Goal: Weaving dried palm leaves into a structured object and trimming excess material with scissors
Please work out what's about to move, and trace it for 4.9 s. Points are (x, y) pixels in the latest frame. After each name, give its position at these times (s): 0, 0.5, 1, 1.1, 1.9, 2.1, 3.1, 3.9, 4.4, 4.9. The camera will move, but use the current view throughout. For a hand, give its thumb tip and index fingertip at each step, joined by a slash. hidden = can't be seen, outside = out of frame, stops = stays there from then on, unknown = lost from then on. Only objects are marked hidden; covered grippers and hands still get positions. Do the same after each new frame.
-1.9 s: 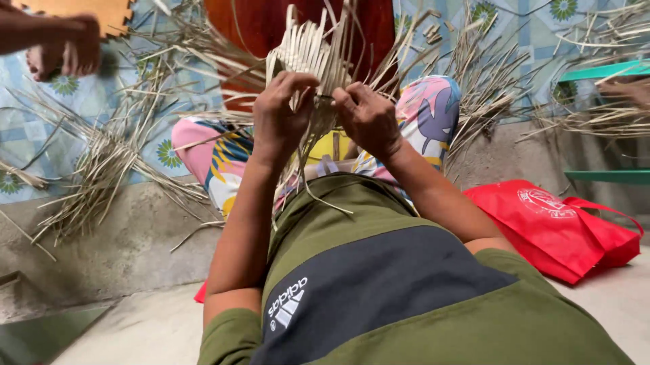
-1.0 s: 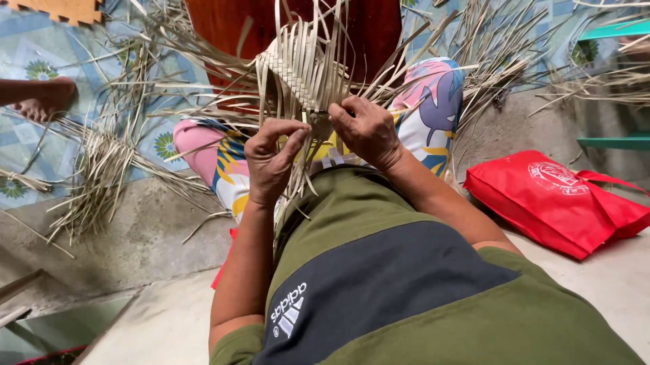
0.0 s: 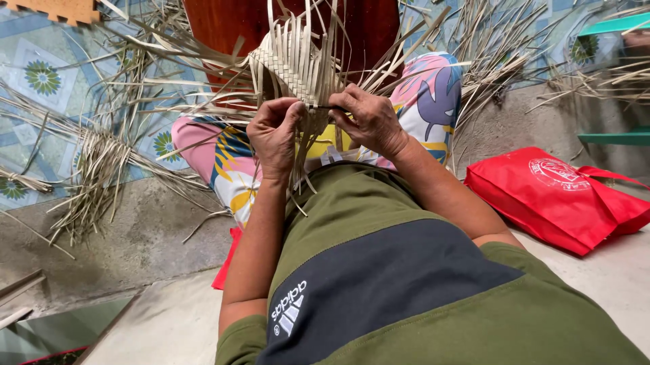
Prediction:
woven palm leaf piece: (296, 69) (291, 67) (294, 67) (294, 67) (297, 66) (297, 66) (296, 64) (293, 60) (281, 56) (276, 57)
thin black weaving tool: (330, 107) (320, 109) (318, 109) (316, 109) (322, 105) (325, 106) hidden (387, 110) (322, 86) (317, 84)
left hand: (301, 101)/(294, 99) (300, 105)/(288, 101) (298, 101)/(298, 105) (299, 101)/(298, 105) (301, 98)/(299, 102) (303, 99)/(300, 103) (299, 99)/(296, 103) (300, 92)/(297, 97) (259, 103)/(262, 87) (278, 109)/(279, 100)
right hand: (331, 109)/(326, 102) (327, 109)/(321, 104) (328, 109)/(320, 104) (330, 108)/(320, 104) (341, 109)/(328, 104) (345, 109)/(335, 105) (370, 106)/(358, 100) (366, 102)/(354, 86) (314, 93)/(322, 87) (311, 91)/(315, 87)

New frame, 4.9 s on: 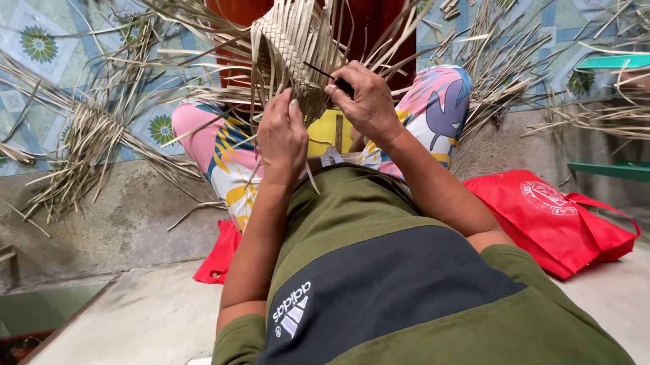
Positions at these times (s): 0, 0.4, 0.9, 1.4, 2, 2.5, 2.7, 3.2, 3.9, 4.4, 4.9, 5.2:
left hand: (293, 102)/(294, 92) (302, 85)/(302, 76) (308, 86)/(306, 74) (302, 84)/(303, 76) (313, 82)/(314, 86) (307, 80)/(306, 85) (306, 79)/(304, 86) (309, 79)/(305, 86) (311, 84)/(308, 84) (302, 85)/(307, 78) (311, 88)/(310, 89) (300, 88)/(300, 90)
right hand: (328, 87)/(333, 84) (350, 82)/(346, 72) (349, 88)/(345, 87) (349, 88)/(345, 86) (354, 90)/(353, 91) (347, 84)/(346, 86) (345, 87)/(341, 85) (338, 89)/(338, 88) (338, 86)/(339, 87) (344, 83)/(347, 88) (330, 83)/(332, 81) (329, 82)/(326, 75)

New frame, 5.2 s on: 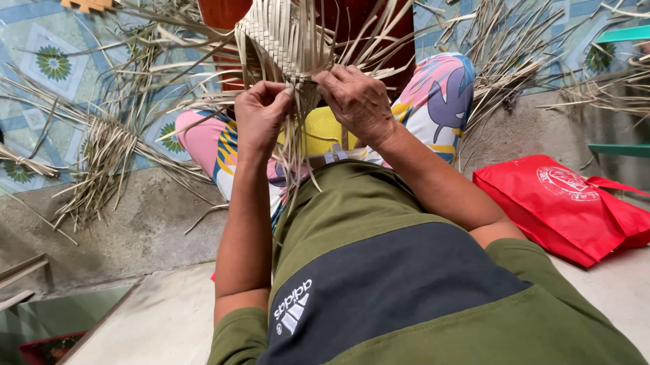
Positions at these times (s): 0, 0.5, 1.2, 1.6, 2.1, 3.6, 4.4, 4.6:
woven palm leaf piece: (283, 43) (287, 44) (293, 48) (293, 48) (290, 50) (288, 58) (303, 30) (307, 22)
thin black weaving tool: (318, 84) (318, 82) (318, 87) (317, 91) hidden (331, 96) (346, 68) (346, 56)
left hand: (292, 92)/(292, 94) (288, 85)/(292, 74) (296, 83)/(302, 81) (303, 91)/(307, 88) (270, 116)/(277, 112) (284, 114)/(284, 104) (262, 165)/(266, 163) (243, 218)/(257, 209)
right hand: (319, 84)/(316, 77) (323, 84)/(320, 78) (325, 89)/(322, 86) (321, 92)/(322, 89) (318, 90)/(321, 90) (321, 96)/(318, 93) (336, 69)/(332, 67) (336, 60)/(333, 56)

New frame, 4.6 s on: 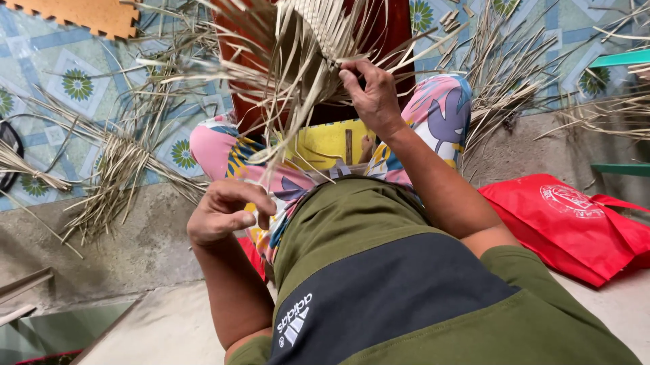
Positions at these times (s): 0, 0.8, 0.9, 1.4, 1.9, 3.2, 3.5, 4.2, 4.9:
woven palm leaf piece: (315, 41) (313, 54) (314, 54) (302, 2) (315, 22) outside outside outside outside
thin black weaving tool: (350, 71) (328, 99) (339, 97) (340, 63) (353, 80) hidden hidden (319, 49) outside
left hand: (252, 214)/(266, 207) (307, 93)/(309, 104) (301, 88)/(303, 98) (293, 47)/(290, 59) (314, 65)/(313, 67) (416, 48)/(419, 23) (500, 71)/(507, 32) (283, 45)/(279, 38) outside
right hand: (341, 74)/(338, 71) (335, 108)/(335, 93) (355, 100)/(357, 85) (493, 96)/(487, 91) (432, 90)/(429, 86) (457, 41)/(463, 24) (527, 63)/(528, 43) (337, 70)/(337, 45) outside

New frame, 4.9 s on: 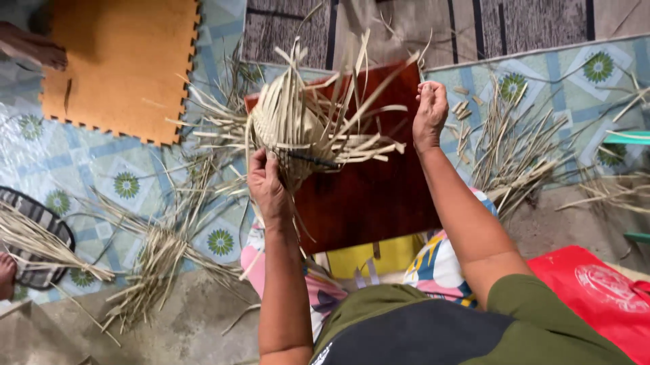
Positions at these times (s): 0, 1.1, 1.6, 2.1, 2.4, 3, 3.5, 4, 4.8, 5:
woven palm leaf piece: (290, 127) (291, 82) (304, 94) (307, 102) (303, 71) (359, 148) (353, 185) (351, 195) (355, 200) (356, 201)
thin black weaving tool: (311, 159) (311, 118) (313, 138) (323, 155) (333, 112) (387, 182) (375, 200) (372, 207) (374, 212) (375, 211)
black and green scissors: hidden hidden hidden outside (490, 99) (458, 274) (389, 259) (375, 255) (368, 244) (365, 246)
left hand: (271, 152)/(270, 150) (274, 110)/(273, 104) (287, 119)/(290, 118) (290, 127)/(288, 122) (289, 109)/(292, 105) (341, 183)/(345, 181) (328, 221)/(333, 217) (335, 228)/(335, 229) (330, 252)/(327, 246) (330, 252)/(329, 249)

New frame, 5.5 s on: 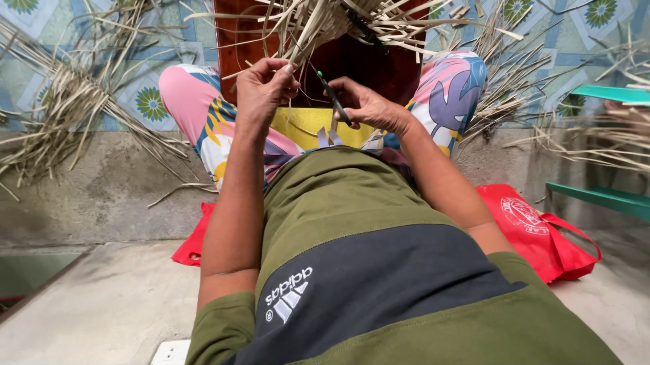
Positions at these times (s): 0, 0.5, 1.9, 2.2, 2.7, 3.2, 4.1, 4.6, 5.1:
woven palm leaf piece: (327, 12) (336, 11) (341, 6) (338, 6) (339, 4) (341, 5) outside outside outside
black and green scissors: (326, 85) (313, 96) (310, 98) (308, 98) (308, 97) (309, 98) (347, 87) (357, 86) (350, 83)
left hand: (293, 67)/(293, 68) (298, 70)/(298, 68) (298, 71)/(294, 70) (297, 72)/(293, 70) (297, 71)/(295, 70) (297, 72)/(294, 71) outside (309, 34)/(305, 32) (306, 51)/(306, 55)
right hand: (334, 116)/(326, 93) (317, 128)/(311, 100) (312, 129)/(306, 101) (311, 129)/(305, 101) (310, 128)/(305, 101) (310, 127)/(304, 102) (355, 122)/(339, 107) (372, 120)/(347, 104) (356, 117)/(344, 97)

